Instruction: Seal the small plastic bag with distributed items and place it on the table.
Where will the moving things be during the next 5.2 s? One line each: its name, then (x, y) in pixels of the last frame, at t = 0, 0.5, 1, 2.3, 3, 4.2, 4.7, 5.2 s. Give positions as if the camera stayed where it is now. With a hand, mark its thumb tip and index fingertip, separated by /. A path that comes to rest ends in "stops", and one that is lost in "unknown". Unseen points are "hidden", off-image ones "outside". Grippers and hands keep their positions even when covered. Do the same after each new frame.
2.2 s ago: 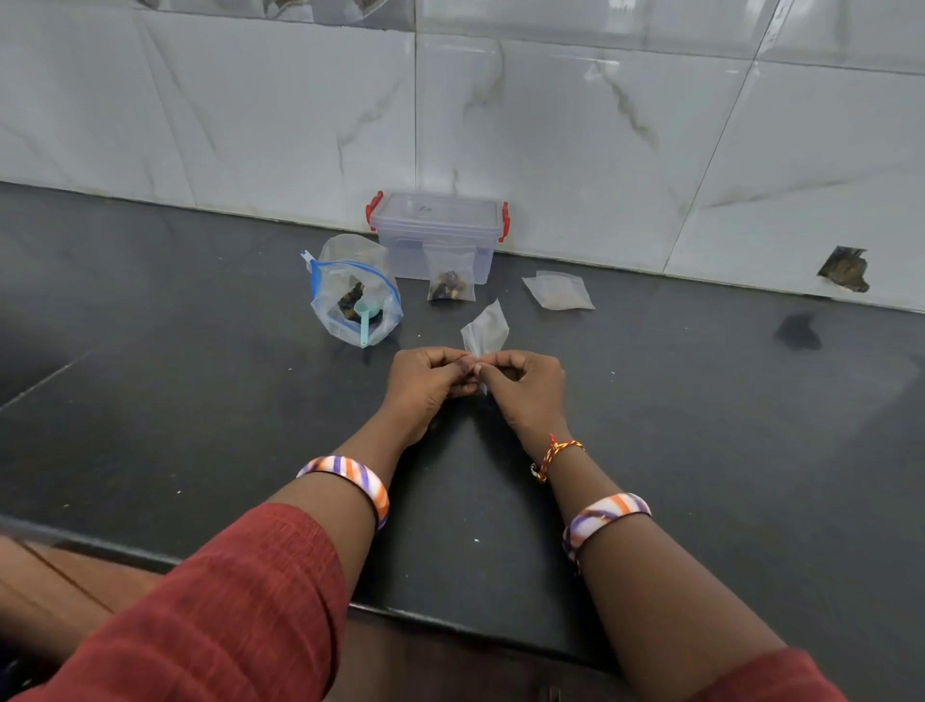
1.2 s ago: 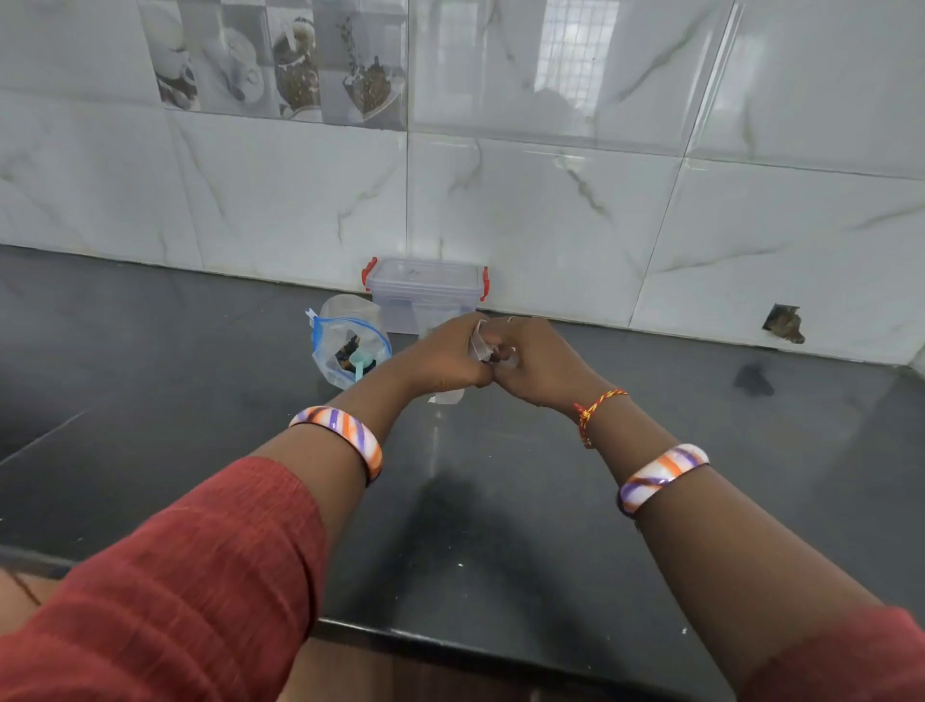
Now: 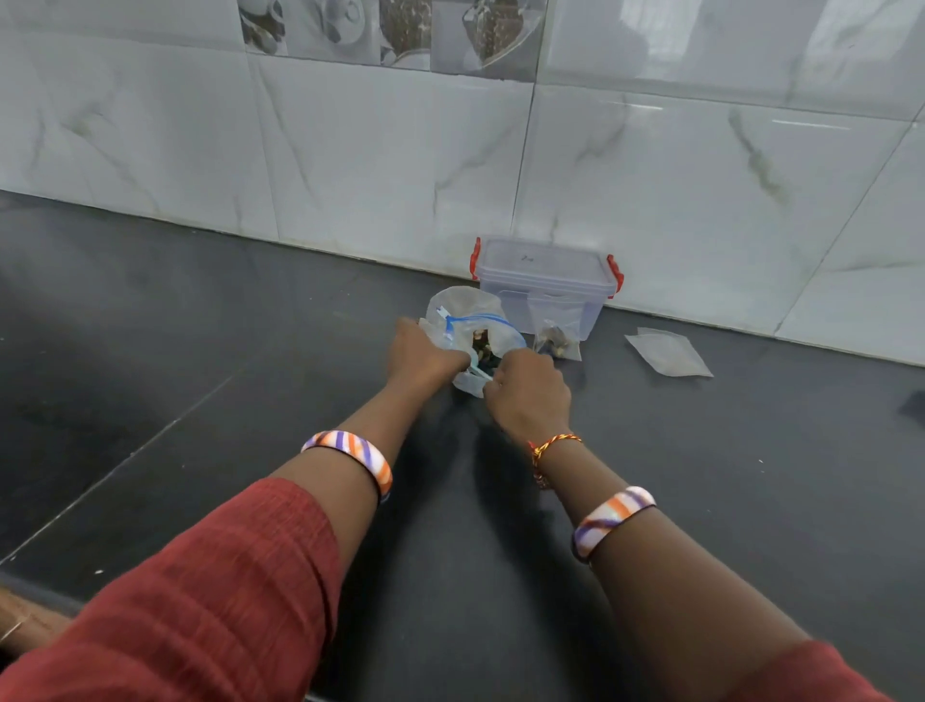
small clear zip bag: (431, 333) (454, 332) (511, 289) (550, 394) (584, 412) (450, 350) (524, 306) (475, 323)
large plastic bag with blue zipper: (473, 333) (492, 320) (529, 340) (628, 365) (628, 365) (498, 338) (530, 365) (524, 368)
small teal plastic spoon: (478, 371) (492, 345) (524, 356) (609, 406) (654, 342) (501, 346) (522, 372) (538, 380)
left hand: (469, 360)/(427, 332) (486, 312)/(464, 291) (529, 318)/(502, 296) (602, 440)/(546, 373) (626, 400)/(613, 368) (479, 334)/(463, 322) (538, 331)/(521, 311) (528, 354)/(477, 325)
right hand: (494, 373)/(502, 368) (511, 358)/(508, 357) (527, 361)/(522, 359) (654, 408)/(636, 420) (715, 366)/(686, 369) (511, 350)/(514, 341) (536, 374)/(540, 372) (571, 395)/(567, 396)

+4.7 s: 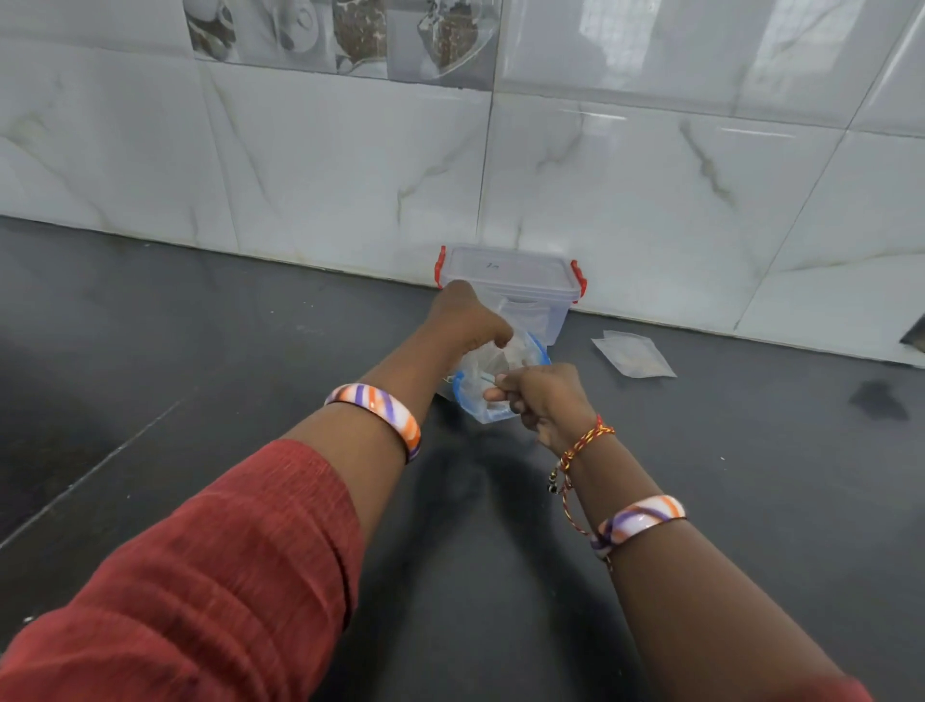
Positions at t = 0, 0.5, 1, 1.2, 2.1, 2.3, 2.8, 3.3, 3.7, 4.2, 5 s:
small clear zip bag: (487, 314) (438, 333) (443, 415) (471, 419) (421, 378) (418, 376) (450, 374) (436, 334) (455, 381) (476, 394) (460, 412)
large plastic bag with blue zipper: (494, 373) (488, 377) (490, 373) (490, 373) (490, 373) (475, 353) (500, 361) (494, 356) (483, 344) stops
small teal plastic spoon: (488, 381) (500, 385) (525, 409) (514, 420) (489, 383) (492, 380) (498, 374) (503, 368) (525, 344) (488, 372) (490, 339)
left hand: (502, 339)/(484, 319) (491, 363)/(440, 335) (493, 435)/(429, 384) (519, 455)/(454, 392) (475, 389)/(408, 361) (454, 398)/(421, 378) (496, 341)/(491, 328) (474, 356)/(430, 319) (506, 408)/(443, 347) (533, 415)/(481, 364) (472, 400)/(483, 369)
right hand: (501, 382)/(506, 379) (535, 402)/(532, 403) (582, 438)/(580, 443) (588, 436)/(560, 436) (521, 395)/(516, 395) (456, 381)/(463, 372) (520, 372)/(512, 385) (538, 382)/(516, 385) (583, 365)/(556, 374) (554, 493)/(563, 469) (518, 348)/(510, 355)

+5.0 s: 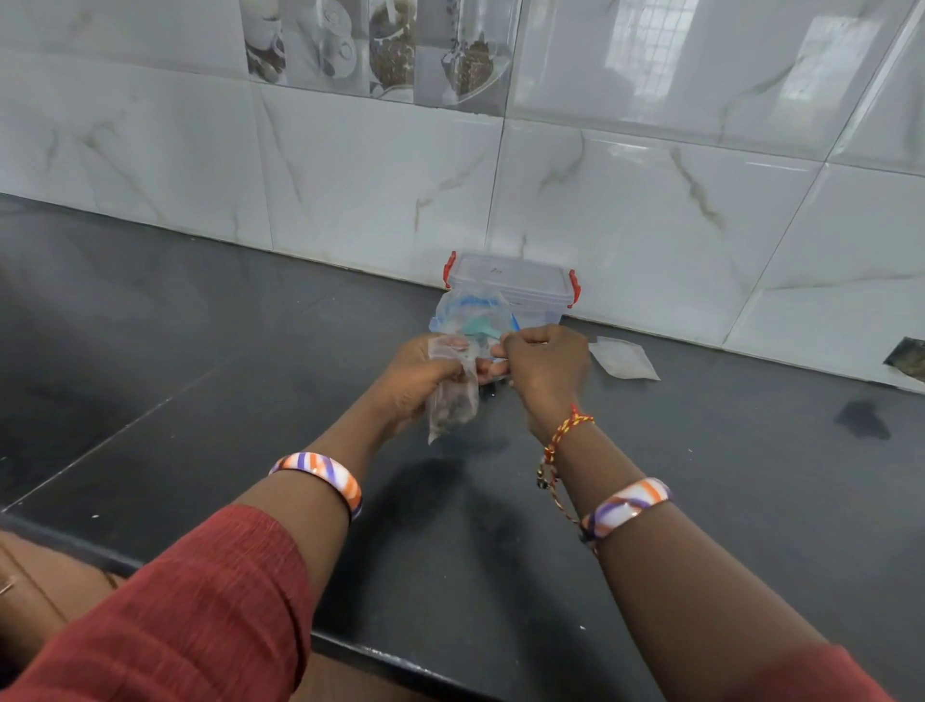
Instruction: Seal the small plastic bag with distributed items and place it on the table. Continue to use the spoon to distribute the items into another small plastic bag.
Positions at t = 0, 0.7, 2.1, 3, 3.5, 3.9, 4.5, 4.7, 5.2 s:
small clear zip bag: (452, 388) (529, 445) (561, 461) (559, 465) (555, 456) (558, 464) (579, 424) (585, 374) (532, 328)
small teal plastic spoon: (483, 329) (469, 367) stops
left hand: (463, 378)/(475, 353) (528, 409)/(532, 405) (552, 428)/(557, 417) (559, 432)/(564, 422) (531, 402)/(555, 415) (555, 429)/(563, 425) (555, 411)/(567, 407) (559, 367)/(561, 356) (542, 364)/(542, 333)
right hand: (505, 335)/(498, 341) (547, 430)/(545, 428) (573, 427)/(569, 423) (568, 428)/(561, 426) (578, 420)/(564, 418) (564, 426)/(560, 423) (581, 436)/(582, 403) (590, 389)/(603, 373) (550, 342)/(553, 333)

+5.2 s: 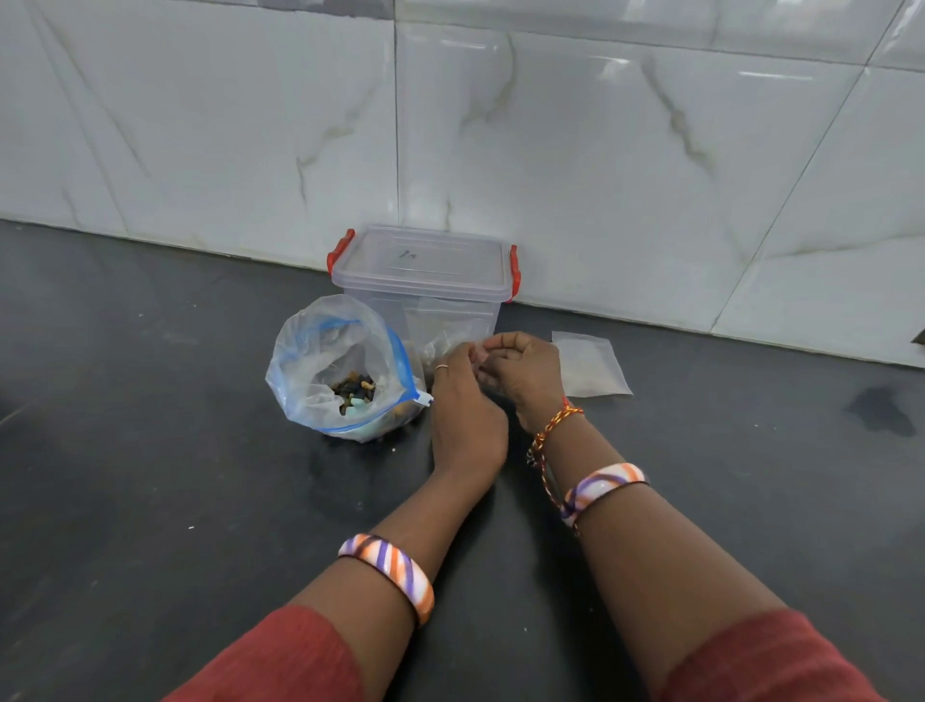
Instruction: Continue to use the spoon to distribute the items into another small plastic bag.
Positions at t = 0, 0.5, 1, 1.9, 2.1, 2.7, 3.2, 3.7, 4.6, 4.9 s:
small clear zip bag: (585, 366) (562, 355) (561, 415) (515, 529) (519, 529) (519, 546) (518, 562) (555, 608) (474, 638) (305, 480)
left hand: (466, 393)/(468, 345) (529, 390)/(528, 368) (524, 415)/(538, 416) (489, 560)/(509, 588) (498, 572)/(515, 582) (490, 560)/(507, 586) (481, 567)/(499, 604) (606, 691)/(524, 486) (468, 662)/(503, 558) (340, 496)/(331, 404)
right hand: (481, 355)/(484, 345) (584, 373)/(575, 355) (613, 429)/(564, 398) (497, 596)/(494, 569) (515, 579)/(508, 572) (516, 574)/(506, 574) (545, 565)/(527, 573) (579, 577)/(577, 633) (484, 693)/(483, 687) (358, 526)/(344, 478)

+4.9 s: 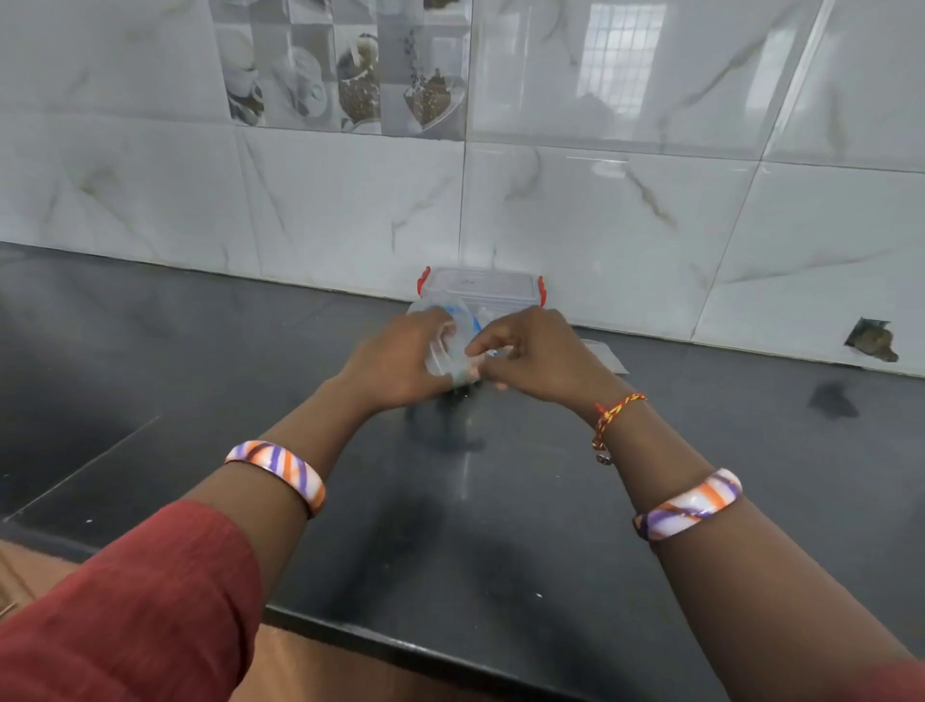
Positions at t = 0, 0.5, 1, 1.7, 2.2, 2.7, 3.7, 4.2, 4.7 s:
small clear zip bag: (448, 355) (405, 363) (406, 386) (439, 319) (408, 330) (399, 392) (408, 350) (383, 339) (395, 357)
large plastic bag with blue zipper: (455, 330) (440, 342) (439, 360) (467, 366) (447, 365) (448, 360) (448, 360) (417, 344) (426, 362)
small teal plastic spoon: hidden hidden hidden hidden (445, 359) (468, 384) (457, 335) (408, 316) (420, 356)
left hand: (460, 372)/(452, 331) (433, 344)/(403, 331) (421, 380)/(410, 360) (450, 340)/(433, 312) (434, 346)/(404, 322) (427, 402)/(392, 359) (444, 357)/(397, 329) (415, 345)/(379, 325) (418, 364)/(397, 354)
right hand: (477, 369)/(467, 354) (453, 338)/(457, 336) (449, 344)/(452, 341) (459, 375)/(445, 374) (472, 369)/(468, 370) (502, 391)/(501, 394) (497, 350)/(483, 358) (430, 317)/(435, 325) (443, 351)/(447, 346)

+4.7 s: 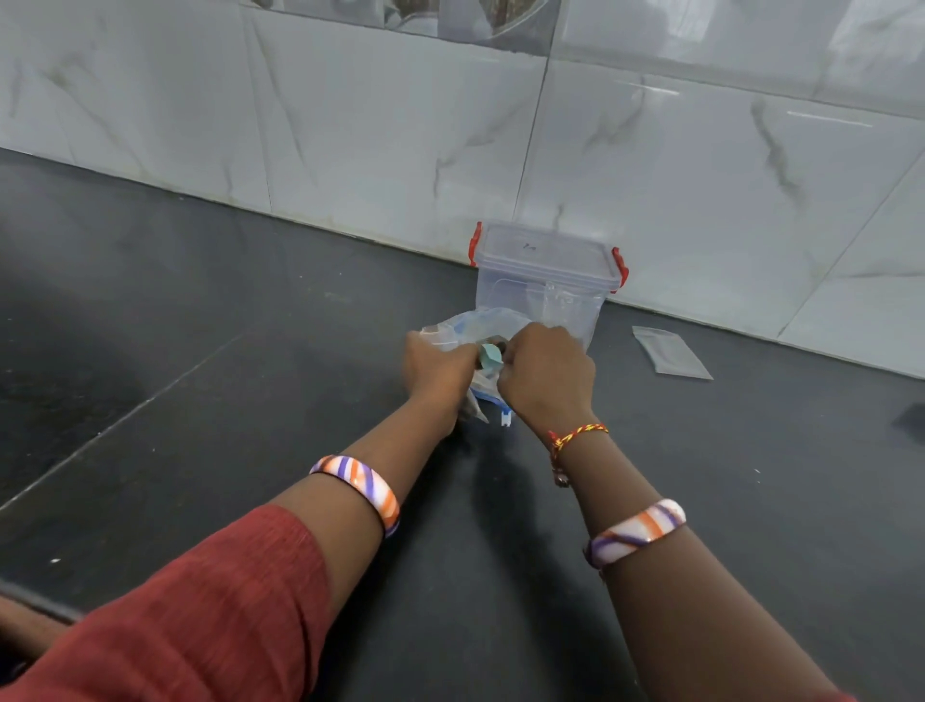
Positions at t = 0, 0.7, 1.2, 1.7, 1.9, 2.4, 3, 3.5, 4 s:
small clear zip bag: (445, 343) (551, 301) (515, 300) (536, 335) (525, 355) (512, 386) (544, 365) (514, 423) (502, 454)
large plastic bag with blue zipper: (487, 356) (569, 350) (563, 356) (597, 399) (597, 415) (608, 435) stops
small teal plastic spoon: (491, 358) (532, 364) (561, 370) (594, 394) (598, 415) (634, 420) (579, 370) (621, 432) (564, 407)
left hand: (475, 356)/(447, 337) (569, 330)/(543, 298) (543, 323)/(505, 281) (586, 360)/(531, 310) (576, 374)/(522, 326) (556, 415)/(507, 352) (585, 396)/(536, 338) (550, 396)/(514, 364) (503, 415)/(500, 413)
right hand: (516, 348)/(518, 340) (559, 374)/(549, 382) (586, 382)/(579, 384) (622, 413)/(617, 416) (622, 434)/(623, 438) (675, 435)/(684, 445) (643, 437)/(646, 452) (654, 467)/(656, 473) (586, 430)/(592, 436)

